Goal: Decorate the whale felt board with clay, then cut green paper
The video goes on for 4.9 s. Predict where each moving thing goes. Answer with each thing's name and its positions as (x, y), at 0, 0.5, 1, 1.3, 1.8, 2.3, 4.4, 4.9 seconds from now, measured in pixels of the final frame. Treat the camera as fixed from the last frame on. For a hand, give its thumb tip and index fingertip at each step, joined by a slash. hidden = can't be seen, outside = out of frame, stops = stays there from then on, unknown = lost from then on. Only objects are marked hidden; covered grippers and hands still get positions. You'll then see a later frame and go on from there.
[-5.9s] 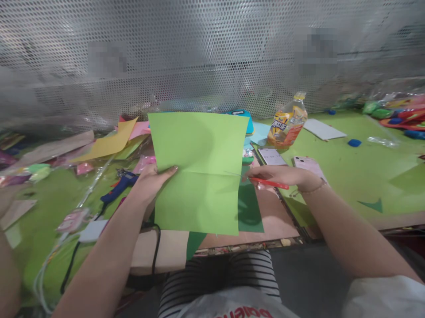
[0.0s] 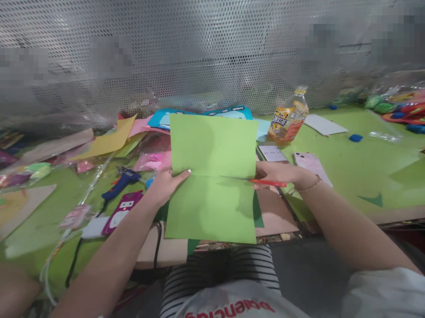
right hand: (249, 190)/(241, 184) (251, 192)/(235, 175) (251, 194)/(237, 181) (250, 194)/(238, 182) (252, 194)/(239, 182) (251, 192)/(246, 182) (256, 191)/(260, 187) (255, 191)/(257, 189)

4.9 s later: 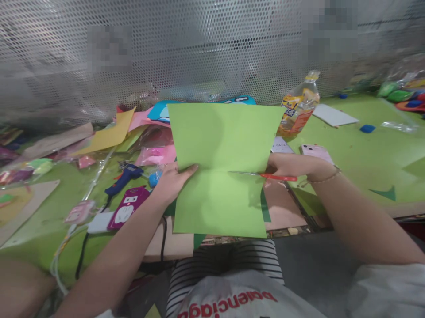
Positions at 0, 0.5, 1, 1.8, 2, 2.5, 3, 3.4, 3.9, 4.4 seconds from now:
light green paper sheet: (222, 169) (211, 160) (217, 164) (223, 169) (222, 170) (222, 174) (223, 175) stops
red-handled scissors: (266, 176) (265, 174) (264, 173) (260, 176) (259, 177) stops
left hand: (199, 166)/(199, 162) (192, 160)/(190, 158) (196, 162)/(195, 159) (202, 167)/(201, 165) (204, 168)/(203, 167) (206, 169)/(205, 167) (208, 170)/(207, 169) stops

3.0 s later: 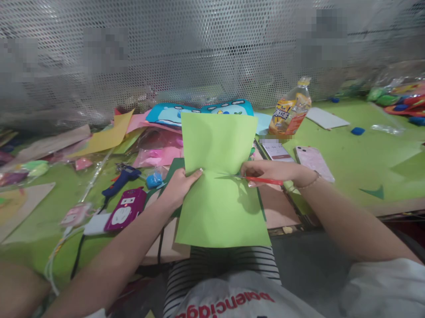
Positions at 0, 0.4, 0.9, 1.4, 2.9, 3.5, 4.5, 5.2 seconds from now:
light green paper sheet: (220, 177) (220, 177) (221, 178) (221, 178) (222, 176) (222, 178) (226, 186) (225, 190)
right hand: (247, 187)/(245, 181) (247, 188)/(245, 181) (247, 187)/(245, 182) (247, 188)/(246, 182) (247, 185)/(249, 176) (246, 188)/(248, 181) (239, 193)/(244, 187) (237, 193)/(241, 190)

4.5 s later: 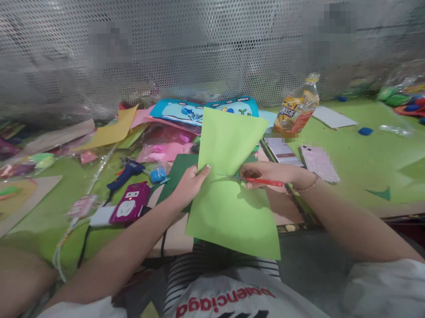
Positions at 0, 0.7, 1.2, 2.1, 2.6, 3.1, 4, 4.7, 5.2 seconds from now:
light green paper sheet: (229, 183) (228, 186) (230, 188) (229, 190) (230, 190) (229, 191) (232, 195) stops
left hand: (213, 165)/(214, 167) (210, 165)/(212, 170) (218, 182)/(212, 167) (219, 183)/(212, 170) (220, 184)/(213, 170) (220, 184)/(213, 170) (226, 187)/(217, 167) (225, 188)/(218, 168) (227, 191)/(220, 168)

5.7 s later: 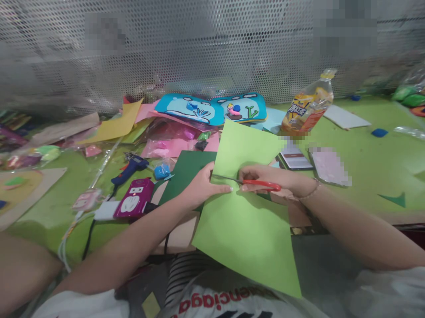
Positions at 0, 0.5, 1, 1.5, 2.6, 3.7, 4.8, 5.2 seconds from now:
light green paper sheet: (243, 200) (243, 200) (242, 200) (242, 201) (242, 201) (215, 190) (247, 165) (211, 170)
red-handled scissors: (248, 182) (247, 184) (247, 184) (247, 185) (248, 185) (302, 129) (231, 198) (233, 174)
left hand: (237, 189)/(228, 167) (238, 191)/(230, 169) (239, 192)/(231, 169) (239, 193)/(231, 169) (239, 194)/(231, 171) (199, 166)/(202, 158) (184, 137)/(209, 152) (196, 133)/(204, 148)
right hand: (238, 192)/(245, 188) (237, 194)/(242, 188) (238, 194)/(244, 189) (240, 195)/(244, 188) (241, 195)/(247, 187) (295, 122)/(294, 124) (244, 186)/(231, 182) (241, 173)/(228, 171)

